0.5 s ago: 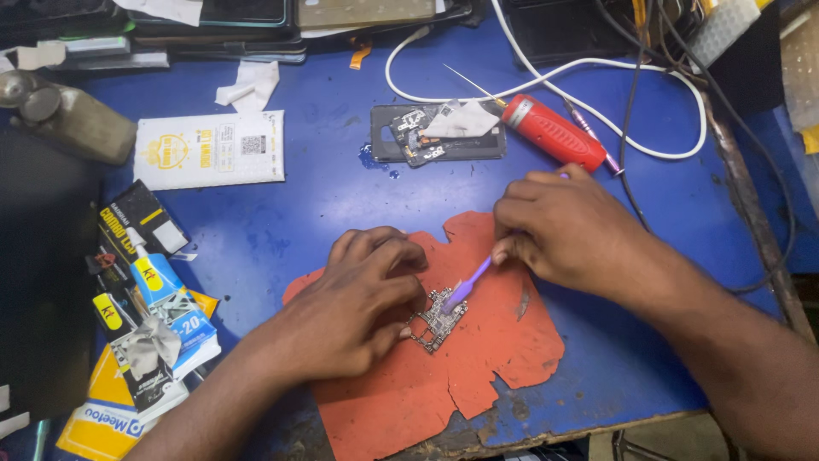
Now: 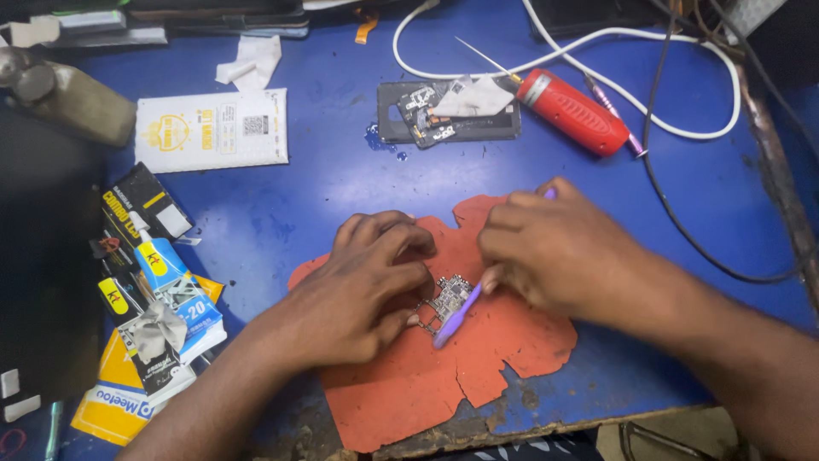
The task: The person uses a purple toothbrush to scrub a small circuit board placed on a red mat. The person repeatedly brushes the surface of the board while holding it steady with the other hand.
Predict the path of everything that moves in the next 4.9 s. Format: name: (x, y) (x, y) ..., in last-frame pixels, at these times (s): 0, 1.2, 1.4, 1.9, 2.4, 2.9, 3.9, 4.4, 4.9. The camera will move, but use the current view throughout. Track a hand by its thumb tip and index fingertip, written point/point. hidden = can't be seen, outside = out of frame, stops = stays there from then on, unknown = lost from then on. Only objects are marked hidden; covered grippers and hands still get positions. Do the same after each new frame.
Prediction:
purple toothbrush: (477, 291) (478, 274) (498, 241) (476, 277) (488, 251) (485, 264) (501, 252) (484, 285) (506, 246)
right hand: (493, 273)/(497, 257) (508, 260)/(513, 249) (503, 249)/(514, 234) (502, 264)/(503, 251) (504, 252)/(510, 238) (507, 260)/(511, 249) (514, 256)/(513, 249) (518, 272)/(509, 261) (510, 254)/(508, 240)

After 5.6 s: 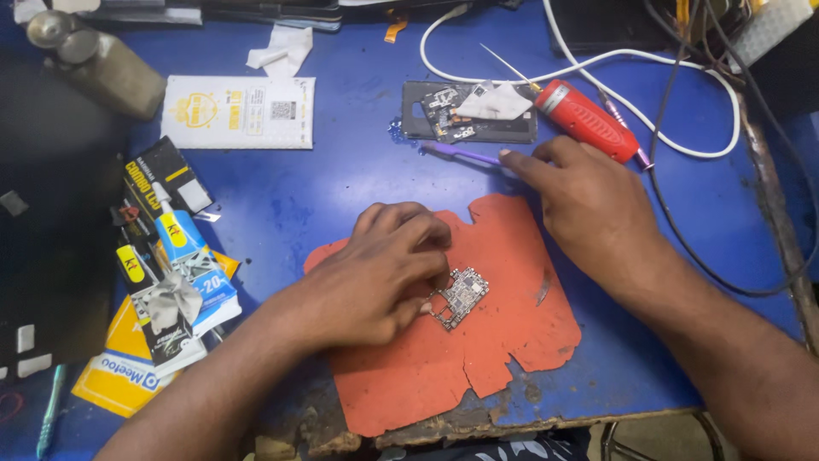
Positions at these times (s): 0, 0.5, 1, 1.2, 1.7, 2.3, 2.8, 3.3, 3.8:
purple toothbrush: (489, 159) (465, 136) (441, 156) (454, 179) (468, 172) (504, 262) (523, 245) (496, 277) (519, 244)
right hand: (545, 184)/(513, 157) (503, 174)/(479, 132) (481, 201)/(456, 157) (496, 195)/(469, 169) (510, 200)/(488, 175) (564, 223)/(524, 225) (571, 237)/(514, 229) (555, 258)/(511, 244) (561, 233)/(519, 223)

